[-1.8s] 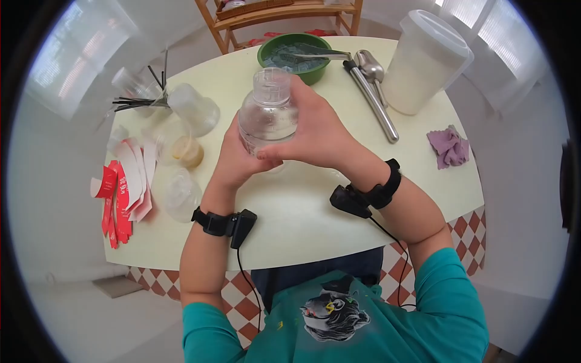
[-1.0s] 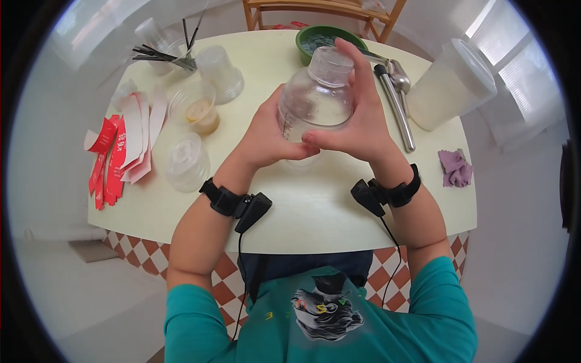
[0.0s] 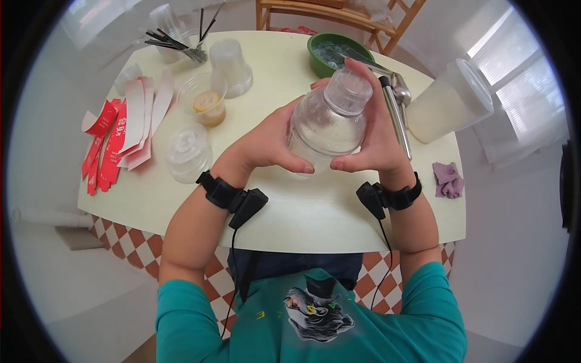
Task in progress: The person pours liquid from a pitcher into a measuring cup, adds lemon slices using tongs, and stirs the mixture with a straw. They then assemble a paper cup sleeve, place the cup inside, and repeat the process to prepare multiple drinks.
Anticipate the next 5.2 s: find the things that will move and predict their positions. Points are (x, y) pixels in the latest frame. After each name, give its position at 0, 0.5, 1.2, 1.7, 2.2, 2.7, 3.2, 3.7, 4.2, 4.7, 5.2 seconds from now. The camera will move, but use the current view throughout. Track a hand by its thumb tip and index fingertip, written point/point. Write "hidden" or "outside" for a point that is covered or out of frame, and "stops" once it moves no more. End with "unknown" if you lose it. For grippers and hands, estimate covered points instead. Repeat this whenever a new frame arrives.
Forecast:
clear measuring shaker cup: (313, 145) (309, 148) (305, 151) (317, 136) (321, 127) (318, 118) (315, 108) stops
clear domed shaker lid: (335, 111) (341, 118) (346, 117) (374, 108) (372, 114) stops
metal tongs: (367, 64) (367, 64) (367, 64) (367, 64) (367, 64) (367, 64) (367, 64) (358, 59) (367, 55) (354, 65) (312, 102)
clear plastic cup of lemon slices: (204, 100) (204, 100) (204, 100) (204, 100) (204, 100) (204, 100) (204, 100) (207, 97) (214, 103) (240, 87) (262, 94)
left hand: (313, 172)/(328, 105) (310, 176)/(331, 105) (305, 177)/(329, 112) (311, 175)/(325, 110) (320, 167)/(320, 99) (322, 156)/(312, 94) (310, 143)/(297, 95) (211, 119)/(186, 76) (223, 110)/(197, 67) (251, 110)/(232, 58) (268, 120)/(266, 56)
right hand: (331, 168)/(345, 59) (329, 173)/(351, 62) (325, 172)/(358, 63) (352, 131)/(385, 81) (360, 131)/(386, 92) (369, 132)/(392, 93) (370, 115)/(388, 85) (365, 71)/(375, 63) (379, 68)/(386, 65) (385, 90)/(385, 72) (349, 117)/(344, 101)

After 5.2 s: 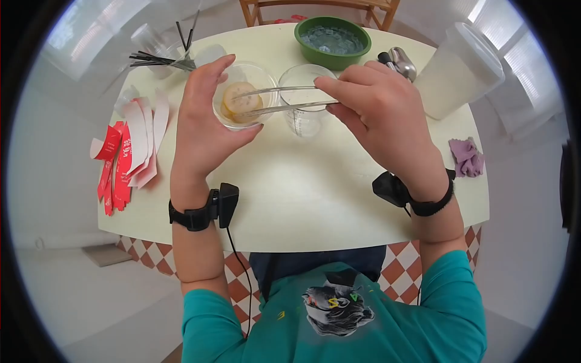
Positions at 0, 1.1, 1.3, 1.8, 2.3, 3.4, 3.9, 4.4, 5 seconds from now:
metal tongs: (286, 98) (276, 80) (332, 57) (356, 69) (363, 49) (352, 42) stops
clear plastic cup of lemon slices: (244, 96) (238, 89) (236, 90) (244, 97) (239, 100) (208, 93) (195, 104) stops
lemon slice: (240, 98) (230, 76) (279, 45) (306, 125) stops
steel muddler with black tip: (386, 62) (386, 62) (386, 62) (386, 62) (386, 62) (386, 62) (386, 62) (417, 87) (382, 90)
left hand: (254, 123)/(235, 58) (248, 104)/(212, 53) (246, 104)/(209, 56) (255, 110)/(224, 66) (247, 108)/(218, 70) (226, 95)/(194, 68) (319, 104)/(289, 50) (318, 117)/(309, 55) (318, 117)/(311, 63)
right hand: (337, 105)/(327, 89) (333, 93)/(323, 76) (393, 79)/(390, 58) (394, 88)/(390, 65) (374, 58)/(383, 53) (387, 51)/(386, 50) (411, 86)/(411, 88) (408, 112)/(404, 106) (414, 129)/(409, 124)

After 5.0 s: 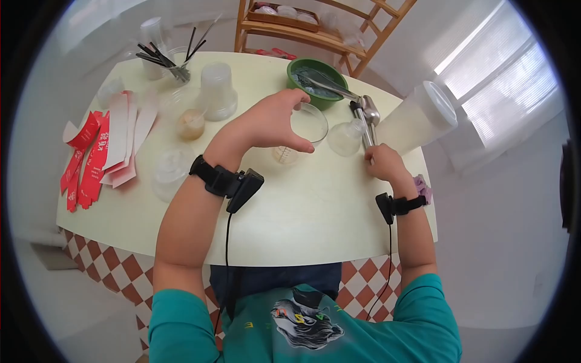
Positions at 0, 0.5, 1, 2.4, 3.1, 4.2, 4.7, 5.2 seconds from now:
steel muddler with black tip: (365, 132) (383, 130) (463, 108) (464, 52) (292, 126) (381, 132) (362, 133) (366, 136)
right hand: (373, 166)/(370, 161) (395, 148)/(398, 138) (531, 137)/(529, 130) (532, 81)/(520, 72) (322, 72)/(329, 65) (402, 134)/(408, 135) (369, 160)/(377, 156) (348, 150)/(364, 138)

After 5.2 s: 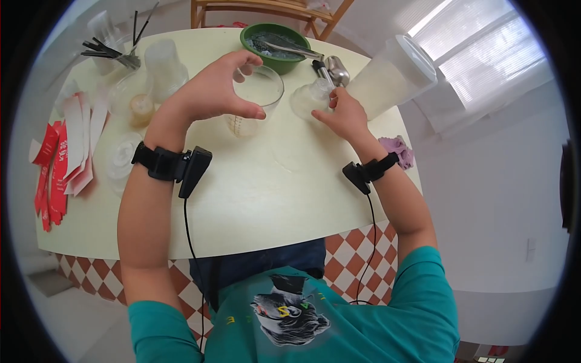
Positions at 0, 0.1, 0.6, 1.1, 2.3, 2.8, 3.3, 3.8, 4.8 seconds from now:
clear measuring shaker cup: (253, 98) (253, 99) (260, 98) (288, 104) (304, 120) (307, 127) (304, 129) (297, 130) (292, 132)
clear domed shaker lid: (310, 99) (304, 94) (304, 80) stops
lemon slice: (242, 125) (242, 125) (242, 125) (275, 137) (283, 153) (284, 158) (281, 156) (274, 157) (272, 157)
translucent pitcher with white lid: (393, 76) (393, 76) (393, 76) (398, 79) (399, 101) (391, 103) (375, 103) (371, 108) (368, 109)
left hand: (258, 114)/(259, 63) (258, 115)/(259, 63) (264, 116)/(264, 63) (294, 131)/(282, 68) (315, 146)/(303, 91) (318, 151)/(310, 95) (316, 151)/(309, 94) (313, 150)/(309, 98) (312, 151)/(308, 99)
right hand: (316, 114)/(333, 99) (312, 113)/(328, 101) (384, 90)/(399, 85) (434, 73)/(423, 70) (436, 90)/(421, 77) (423, 90)/(409, 79) (410, 95)/(399, 77) (409, 94)/(399, 80) (408, 97)/(398, 83)

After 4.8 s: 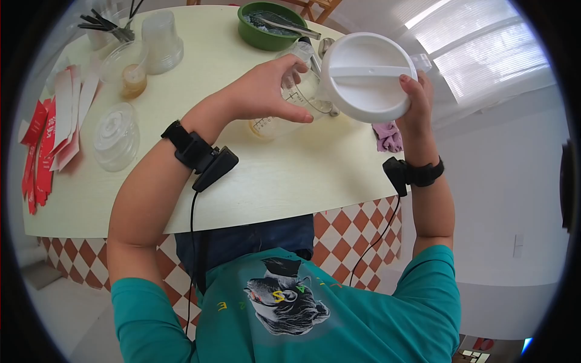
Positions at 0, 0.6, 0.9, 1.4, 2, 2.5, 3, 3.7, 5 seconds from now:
clear measuring shaker cup: (286, 102) (300, 95) (303, 94) (305, 98) (303, 95) (252, 71) (244, 66) (247, 65) (248, 62)
metal tongs: (290, 28) (290, 28) (290, 28) (290, 28) (290, 28) (290, 28) (290, 28) (290, 28) (285, 12)
lemon slice: (263, 128) (281, 126) (285, 127) (288, 129) (265, 114) (246, 101) (237, 98) (238, 98) hidden
translucent pitcher with white lid: (365, 80) (374, 77) (376, 76) (382, 75) (385, 76) (388, 66) (387, 63) (401, 39) (401, 39)
left hand: (305, 120)/(303, 72) (309, 121)/(303, 67) (310, 123)/(304, 67) (311, 125)/(306, 69) (311, 120)/(300, 68) (262, 90)/(243, 42) (253, 84)/(235, 38) (254, 84)/(238, 35) (259, 82)/(241, 36)
right hand: (404, 74)/(393, 61) (411, 75)/(399, 62) (408, 77)/(397, 62) (416, 73)/(402, 60) (431, 69)/(415, 57) (431, 60)/(418, 50) (434, 60)/(418, 52) (365, 19)/(366, 17) (298, 17)/(298, 14)

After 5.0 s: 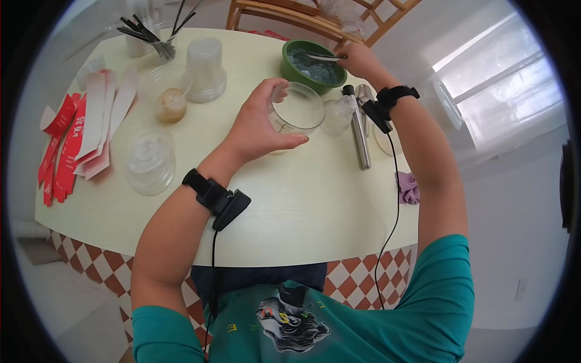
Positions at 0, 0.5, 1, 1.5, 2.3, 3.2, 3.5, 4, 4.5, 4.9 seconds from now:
metal tongs: (327, 57) (334, 58) (329, 58) (346, 57) (334, 69) (330, 61) (330, 60) (337, 65) (339, 61) (343, 61)
right hand: (339, 63)/(338, 59) (350, 65)/(351, 60) (341, 64)/(340, 60) (370, 68)/(367, 61) (357, 73)/(352, 66) (346, 68)/(344, 63) (346, 64)/(342, 58) (351, 68)/(346, 60) (354, 66)/(350, 59) (371, 72)/(362, 67)

